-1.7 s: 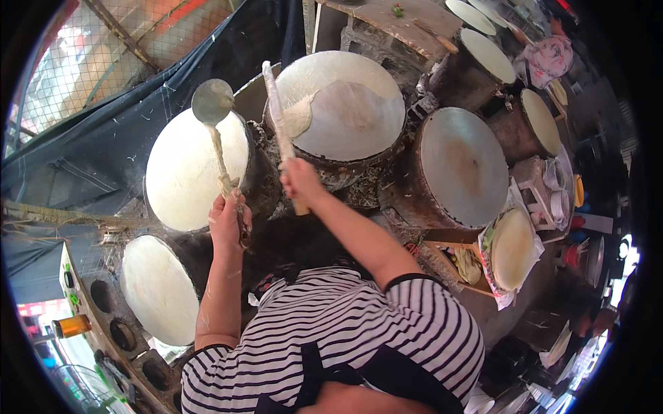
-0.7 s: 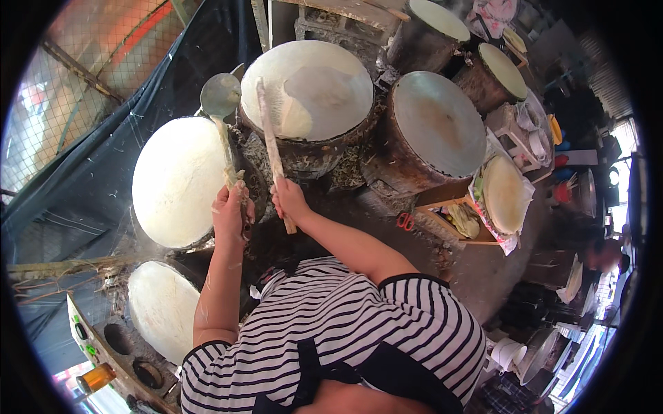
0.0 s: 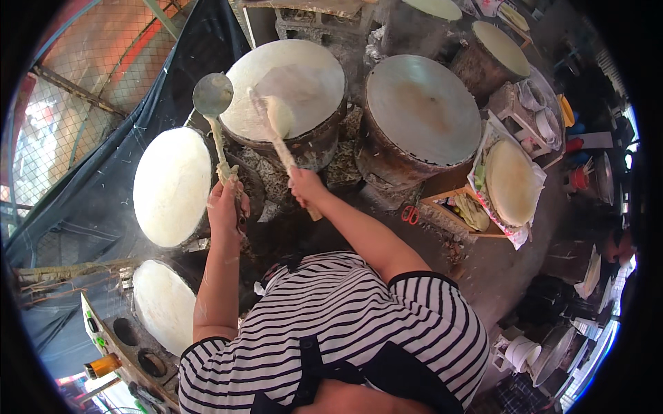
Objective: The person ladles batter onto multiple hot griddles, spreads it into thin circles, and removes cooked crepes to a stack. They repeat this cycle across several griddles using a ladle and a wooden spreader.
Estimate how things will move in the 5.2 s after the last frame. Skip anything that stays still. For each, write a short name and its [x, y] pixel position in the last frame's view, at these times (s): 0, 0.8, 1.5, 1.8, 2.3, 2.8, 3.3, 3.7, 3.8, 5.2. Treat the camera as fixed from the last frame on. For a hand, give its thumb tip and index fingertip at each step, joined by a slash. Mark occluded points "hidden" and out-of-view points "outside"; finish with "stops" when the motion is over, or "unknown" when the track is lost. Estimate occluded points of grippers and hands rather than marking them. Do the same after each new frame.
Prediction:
metal ladle: [221, 148] [246, 133] [234, 124] [226, 128] [212, 138] [235, 127] [242, 124] [242, 124] [243, 125] [247, 109]
long flat spreader with wooden handle: [284, 153] [323, 134] [343, 121] [345, 132] [341, 84] [332, 102] [350, 109] [334, 112] [323, 113] [306, 141]
left hand: [234, 177]/[239, 184] [261, 163]/[267, 172] [247, 156]/[252, 166] [237, 160]/[243, 169] [224, 170]/[232, 177] [241, 159]/[248, 166] [248, 155]/[253, 165] [247, 153]/[254, 163] [249, 153]/[254, 163] [255, 142]/[247, 134]
right hand: [291, 167]/[292, 185] [334, 147]/[335, 168] [345, 134]/[350, 141] [352, 146]/[351, 127] [349, 104]/[348, 83] [341, 121]/[343, 98] [345, 128]/[352, 107] [333, 139]/[339, 119] [329, 142]/[333, 123] [306, 172]/[311, 158]

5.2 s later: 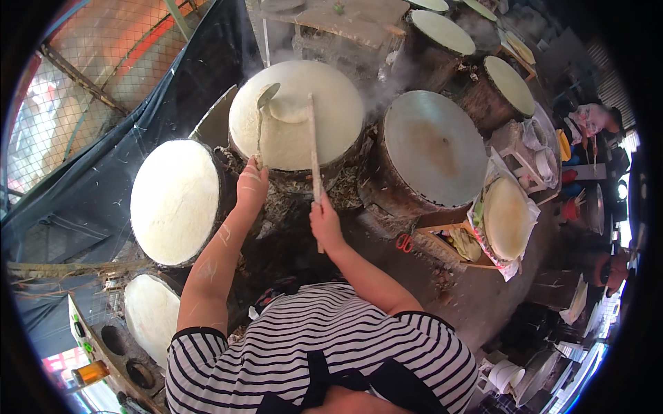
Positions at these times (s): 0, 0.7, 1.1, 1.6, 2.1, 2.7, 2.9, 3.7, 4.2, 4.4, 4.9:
metal ladle: [259, 132] [252, 139] [238, 167] [214, 314] outside outside outside outside outside outside outside
long flat spreader with wooden handle: [316, 173] [318, 151] [308, 133] [261, 131] outside outside outside outside outside outside outside
large round crepe: [151, 315] [151, 315] [151, 315] [151, 315] [151, 315] [175, 305] [168, 314] outside [266, 403] [260, 395] [260, 392]
left hand: [264, 169]/[257, 158] [237, 162]/[240, 173] [230, 202]/[240, 214] [232, 329]/[239, 314] outside outside outside outside outside outside outside
right hand: [314, 204]/[319, 190] [342, 172]/[336, 155] [341, 142]/[330, 127] [294, 164]/[287, 142] [245, 390]/[228, 388] [133, 281]/[130, 272] [123, 296]/[122, 291] outside outside [217, 406]/[208, 400] [210, 389]/[199, 382]

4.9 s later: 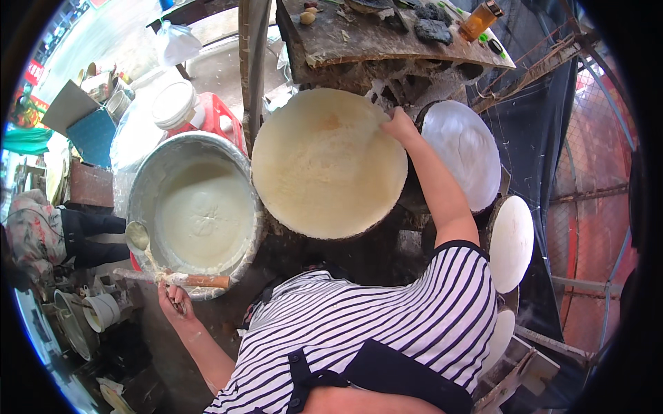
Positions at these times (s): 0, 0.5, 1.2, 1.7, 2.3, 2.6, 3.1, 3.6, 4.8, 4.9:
metal ladle: [155, 265] [153, 255] [161, 226] [192, 247] [193, 280] [181, 282] [178, 271] [175, 246] [87, 267] [105, 268]
long flat spreader with wooden handle: [173, 277] [168, 270] [169, 234] [198, 251] [196, 282] [186, 289] [185, 288] [229, 240] [112, 229] [183, 257]
large round crepe: [329, 164] [331, 163] [290, 407] outside outside outside hidden hidden hidden hidden
left hand: [159, 282]/[163, 279] [156, 272]/[160, 268] [159, 228]/[168, 225] [193, 258]/[201, 252] [210, 287]/[218, 282] [176, 287]/[184, 282] [179, 281]/[183, 283] [182, 256]/[184, 262] [105, 288]/[112, 287] [119, 288]/[127, 292]
right hand: [381, 126]/[389, 116] [382, 126]/[383, 124] outside/[339, 405] outside outside [264, 413]/outside [226, 314]/[226, 308] [243, 254]/[247, 253] [177, 259]/[172, 246] [204, 264]/[192, 255]

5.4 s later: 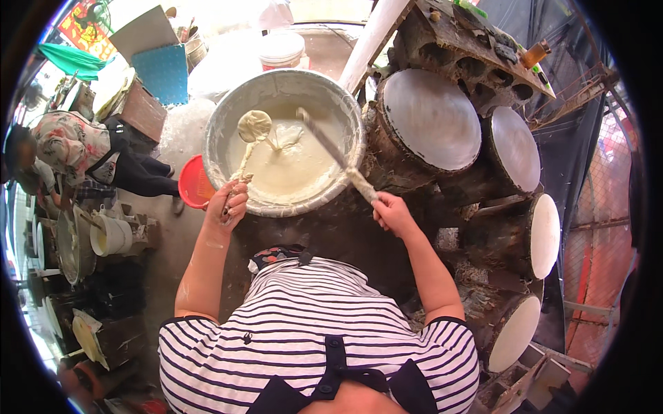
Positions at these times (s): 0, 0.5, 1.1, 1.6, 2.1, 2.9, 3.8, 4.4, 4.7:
metal ladle: [245, 160] [218, 161] [247, 177] [198, 123] [213, 155] [231, 141] [393, 177] [472, 406] outside
long flat spreader with wooden handle: [347, 168] [297, 161] [334, 184] [320, 183] [300, 139] [354, 90] [457, 269] outside [385, 404]
left hand: [234, 179]/[233, 189] [202, 189]/[204, 201] [243, 192]/[247, 194] [188, 158]/[202, 157] [201, 180]/[206, 191] [221, 164]/[226, 170] [358, 187]/[366, 192] [476, 396]/[473, 393] [441, 412]/[442, 407]
right hand: [373, 202]/[369, 201] [322, 182]/[322, 187] [374, 219]/[373, 210] [343, 218]/[337, 220] [321, 169]/[319, 174] [353, 158]/[355, 151] [414, 292]/[411, 289] [371, 400]/[370, 396] [381, 386]/[380, 382]

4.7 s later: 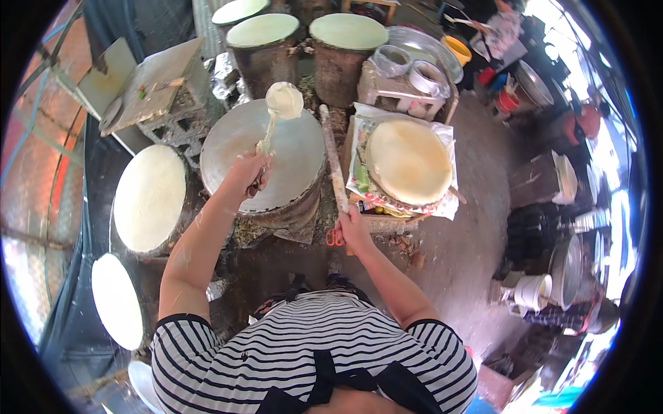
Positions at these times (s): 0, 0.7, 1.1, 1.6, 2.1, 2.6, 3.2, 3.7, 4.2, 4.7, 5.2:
metal ladle: [268, 135] [275, 138] [264, 137] [253, 123] [232, 111] [225, 123] [214, 140] [206, 151] [201, 159] [199, 170] [198, 184]
long flat spreader with wooden handle: [337, 178] [316, 173] [313, 169] [309, 162] [292, 145] [303, 148] [280, 144] [280, 143] [280, 140] [270, 135] [266, 148]
left hand: [269, 155]/[267, 162] [267, 175]/[262, 154] [261, 173]/[253, 152] [256, 161]/[246, 146] [243, 136]/[245, 140] [232, 145]/[238, 147] [224, 159]/[229, 163] [217, 170]/[223, 173] [212, 181]/[220, 182] [210, 191]/[218, 197] [210, 206]/[220, 210]
right hand: [341, 213]/[341, 218] [319, 204]/[321, 203] [314, 201]/[317, 191] [311, 192]/[313, 183] [301, 178]/[303, 170] [303, 176]/[306, 169] [296, 171]/[296, 166] [296, 170]/[295, 163] [297, 162]/[295, 155] [295, 155]/[291, 150] [292, 160]/[286, 155]

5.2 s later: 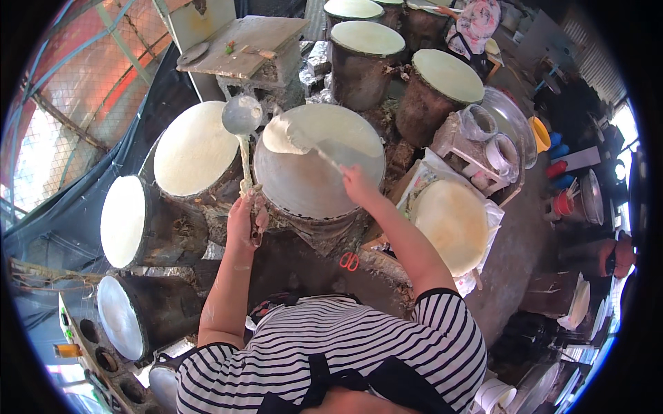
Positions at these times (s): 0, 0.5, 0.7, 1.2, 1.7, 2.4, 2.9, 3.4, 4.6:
metal ladle: [247, 166] [232, 167] [231, 168] [222, 185] [214, 187] [217, 188] [234, 192] [263, 194] [293, 189]
long flat spreader with wooden handle: [325, 156] [332, 156] [318, 155] [313, 158] [300, 191] [281, 216] [292, 219] [300, 222] [358, 196]
left hand: [249, 190]/[256, 199] [236, 195]/[244, 202] [232, 196]/[241, 202] [225, 215]/[235, 224] [213, 214]/[221, 219] [211, 215]/[219, 220] [228, 218]/[233, 226] [252, 220]/[257, 229] [284, 216]/[290, 226]
right hand: [345, 179]/[341, 171] [359, 175]/[352, 167] [353, 169]/[344, 163] [356, 167]/[344, 160] [301, 227]/[299, 232] [277, 236]/[267, 246] [292, 238]/[284, 252] [304, 242]/[297, 257] [365, 223]/[364, 239]

